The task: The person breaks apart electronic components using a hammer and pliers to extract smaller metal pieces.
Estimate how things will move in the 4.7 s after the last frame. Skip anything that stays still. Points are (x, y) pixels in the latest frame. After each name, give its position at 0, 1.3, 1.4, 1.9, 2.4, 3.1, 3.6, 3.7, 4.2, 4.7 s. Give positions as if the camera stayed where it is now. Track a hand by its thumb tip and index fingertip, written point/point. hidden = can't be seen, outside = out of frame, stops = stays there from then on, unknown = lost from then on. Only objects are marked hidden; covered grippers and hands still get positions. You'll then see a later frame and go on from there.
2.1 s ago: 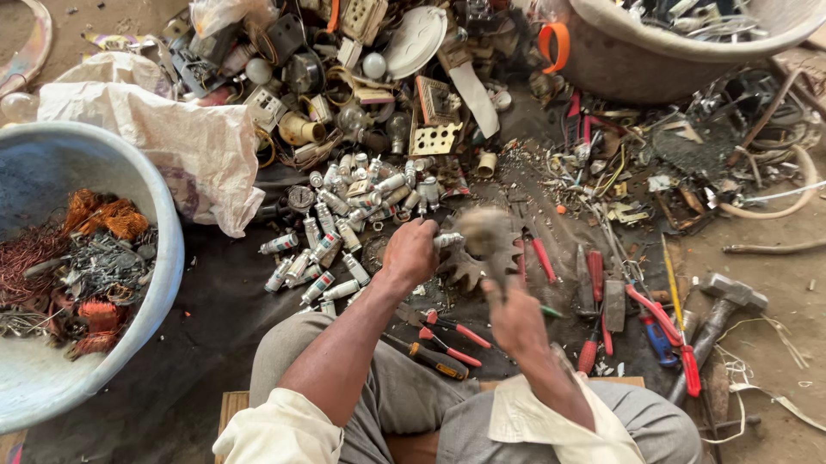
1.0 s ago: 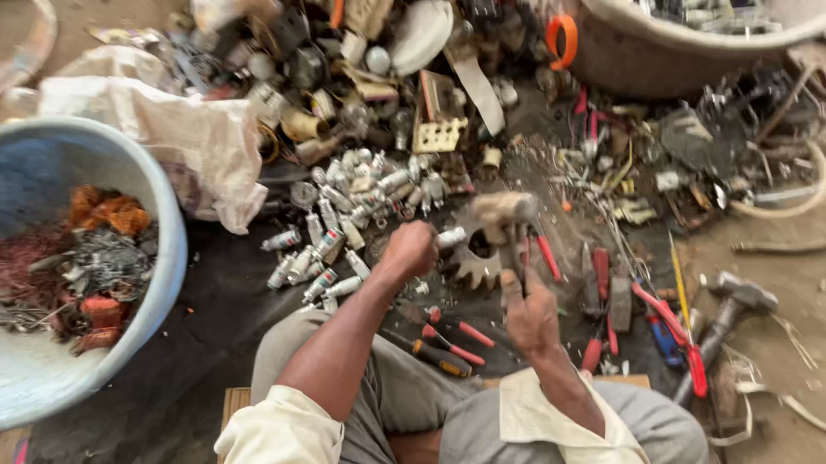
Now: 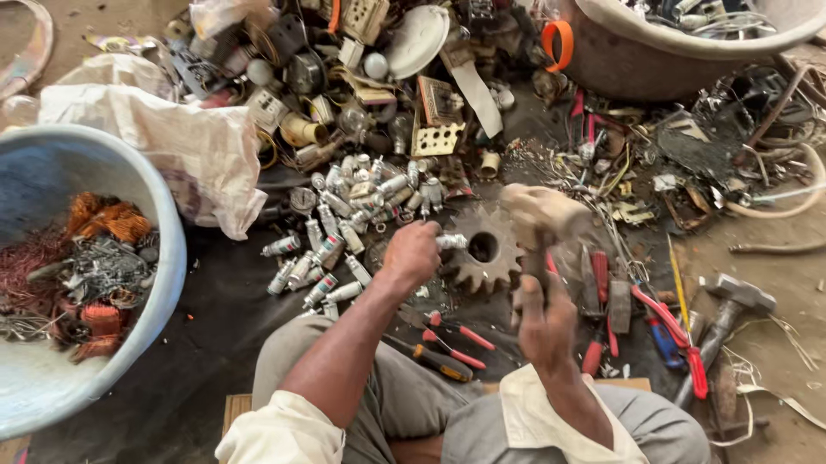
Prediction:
small metal-handled hammer: (539, 232) (513, 261) (512, 262) (507, 261) (493, 258) (509, 269) stops
white cylindrical component with metal cap: (450, 241) (443, 251) (445, 254) (449, 247) (452, 247) (481, 267) (477, 272) (477, 271) (478, 266) (448, 251)
left hand: (428, 244)/(432, 242) (449, 269)/(438, 254) (451, 271)/(442, 255) (431, 254)/(432, 257) (435, 254)/(431, 257) (462, 267)/(482, 251) (455, 276)/(459, 268) (445, 269)/(445, 260) (467, 271)/(483, 255) (437, 250)/(452, 233)
right hand: (530, 280)/(522, 287) (497, 271)/(491, 292) (498, 272)/(491, 294) (497, 292)/(505, 294) (493, 287)/(500, 289) (500, 268)/(484, 260) (489, 273)/(478, 270) (488, 276)/(482, 272) (501, 269)/(484, 259) (511, 270)/(505, 261)

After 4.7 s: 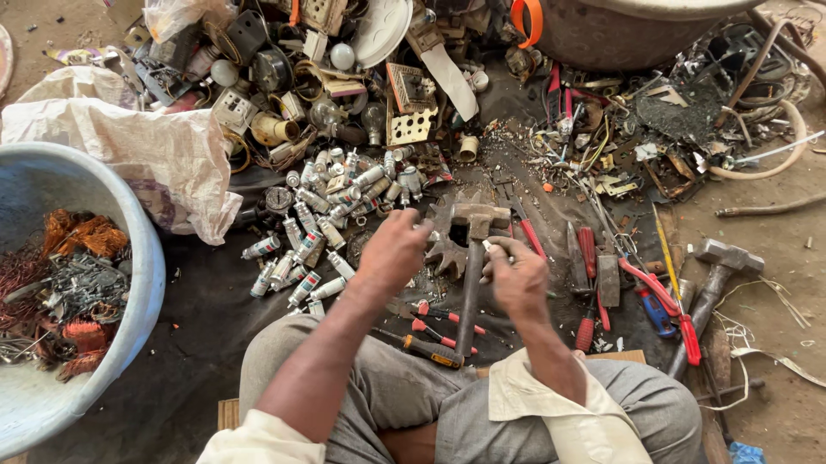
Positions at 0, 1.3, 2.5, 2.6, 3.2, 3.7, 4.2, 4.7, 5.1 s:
small metal-handled hammer: (475, 251) (475, 251) (475, 251) (475, 251) (475, 251) (493, 252) (488, 245) (480, 239) (464, 248)
white cylindrical component with metal cap: (429, 235) (421, 241) (536, 176) (658, 17) hidden hidden hidden hidden hidden
left hand: (417, 234)/(431, 216) (426, 225)/(423, 228) (433, 223)/(432, 205) (450, 239)/(450, 207) (442, 300)/(436, 294) (413, 178)/(408, 167) (416, 242)/(412, 227) (415, 243)/(415, 241) (417, 246)/(417, 243)
right hand: (494, 249)/(489, 240) (470, 259)/(467, 243) (560, 167)/(548, 175) (642, 94)/(620, 99) (511, 262)/(517, 239) (460, 299)/(484, 287) (459, 289)/(464, 280) (483, 254)/(475, 268) (477, 269)/(491, 261)

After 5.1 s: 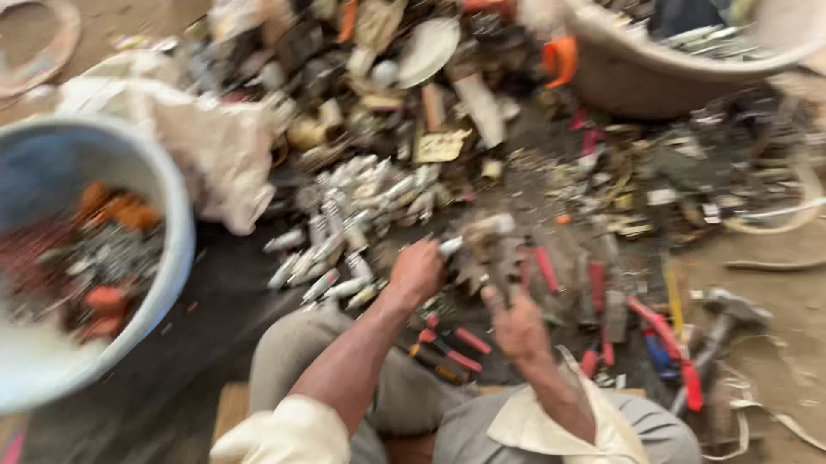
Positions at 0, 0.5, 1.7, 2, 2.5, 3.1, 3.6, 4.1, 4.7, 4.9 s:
small metal-handled hammer: (496, 255) (486, 247) (505, 239) (507, 238) (489, 243) (506, 233) (531, 241) (669, 238) (669, 315) (555, 263)
left hand: (433, 257)/(433, 254) (435, 254)/(433, 254) (437, 261)/(436, 257) (440, 257)/(437, 255) (440, 258)/(438, 257) (438, 262)/(437, 254) (431, 249)/(436, 244) stops
right hand: (491, 284)/(505, 278) (483, 281)/(499, 284) (500, 282)/(513, 271) (499, 282)/(512, 276) (484, 278)/(501, 284) (502, 274)/(513, 274) (518, 286)/(518, 287) (537, 308)/(527, 311) (525, 278)/(509, 294) (497, 289)/(501, 306)

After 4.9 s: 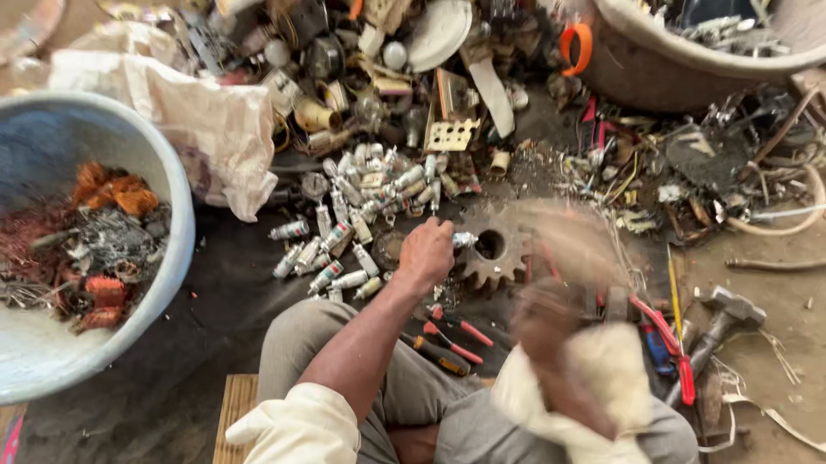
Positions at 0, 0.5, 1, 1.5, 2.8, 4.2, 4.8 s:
small metal-handled hammer: (565, 260) (611, 261) (585, 250) (553, 247) (554, 267) (518, 311) (518, 311)
white cylindrical component with metal cap: (462, 240) (455, 241) (455, 238) (458, 243) (459, 234) (437, 201) (430, 197)
left hand: (444, 237)/(447, 234) (446, 247)/(440, 247) (450, 246)/(438, 248) (441, 250)/(440, 250) (443, 239)/(454, 222) (451, 207)/(442, 195) (443, 201)/(436, 188)
right hand: (502, 283)/(504, 300) (585, 300)/(562, 295) (547, 295)/(538, 284) (533, 296)/(524, 299) (535, 277)/(533, 285) (487, 270)/(479, 268) (520, 235)/(506, 226)

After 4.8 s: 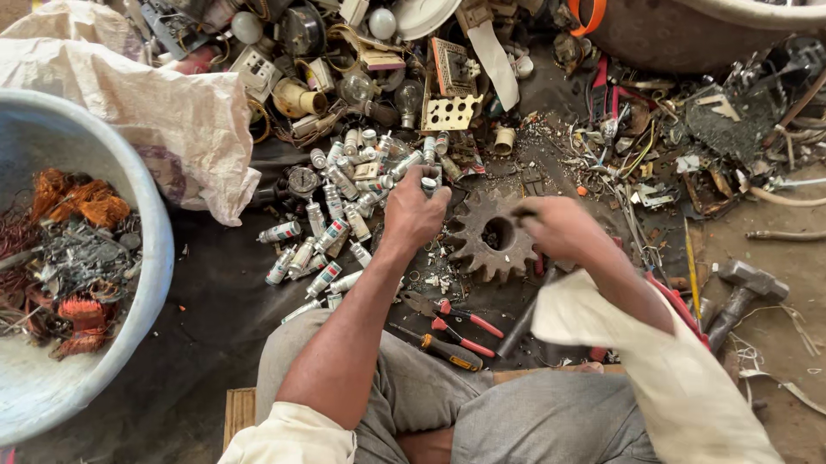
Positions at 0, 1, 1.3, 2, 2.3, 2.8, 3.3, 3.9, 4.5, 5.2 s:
small metal-handled hammer: (530, 313) (530, 313) (530, 313) (530, 313) (530, 313) (530, 313) (540, 279) (527, 255) (522, 249) (519, 249)
white cylindrical component with metal cap: (429, 186) (443, 186) (457, 200) (488, 235) (502, 250) (483, 243) (461, 232) (468, 228) stops
left hand: (443, 191)/(434, 175) (458, 185)/(449, 173) (464, 190)/(455, 175) (475, 197)/(474, 194) (499, 256)/(503, 248) (477, 248)/(476, 239) (459, 238)/(461, 226) (463, 236)/(463, 223) (458, 232)/(461, 224) (458, 230)/(460, 222)
right hand: (528, 223)/(512, 212) (517, 251)/(498, 245) (497, 253)/(497, 255) (511, 238)/(509, 222) (517, 256)/(510, 247) (494, 250)/(491, 247) (520, 288)/(550, 280) (517, 280)/(542, 245) (511, 282)/(531, 250) (504, 278)/(515, 251)

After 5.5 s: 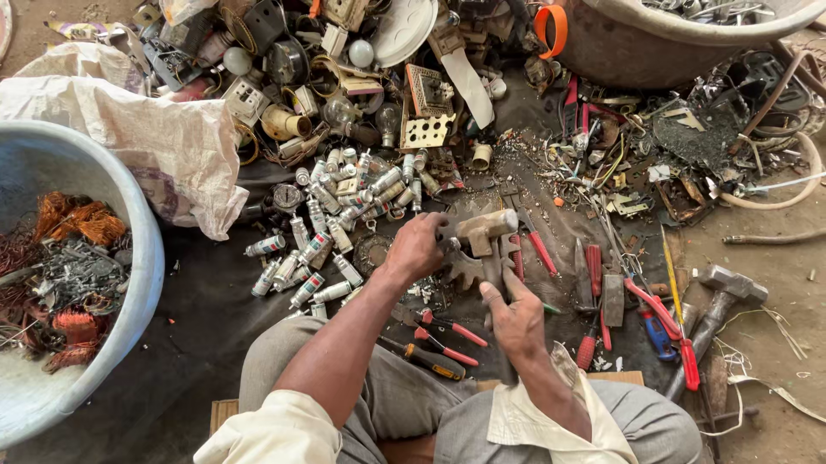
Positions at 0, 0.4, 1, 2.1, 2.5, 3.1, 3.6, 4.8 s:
small metal-handled hammer: (493, 258) (502, 254) (477, 249) (479, 253) (478, 252) (470, 254) (489, 283) (502, 275)
white cylindrical component with metal cap: (452, 242) (449, 241) hidden (438, 241) (436, 240) (431, 239) (443, 241) hidden
left hand: (444, 247)/(445, 225) (448, 247)/(451, 231) (446, 245)/(445, 223) (433, 246)/(439, 233) (430, 245)/(439, 234) (431, 251)/(438, 234) (434, 239)/(443, 229) (406, 226)/(428, 238)
right hand: (485, 284)/(501, 260) (491, 278)/(493, 267) (480, 290)/(497, 257) (477, 286)/(497, 259) (475, 289)/(496, 260) (472, 286)/(488, 257) (481, 297)/(500, 277) (475, 319)/(477, 310)

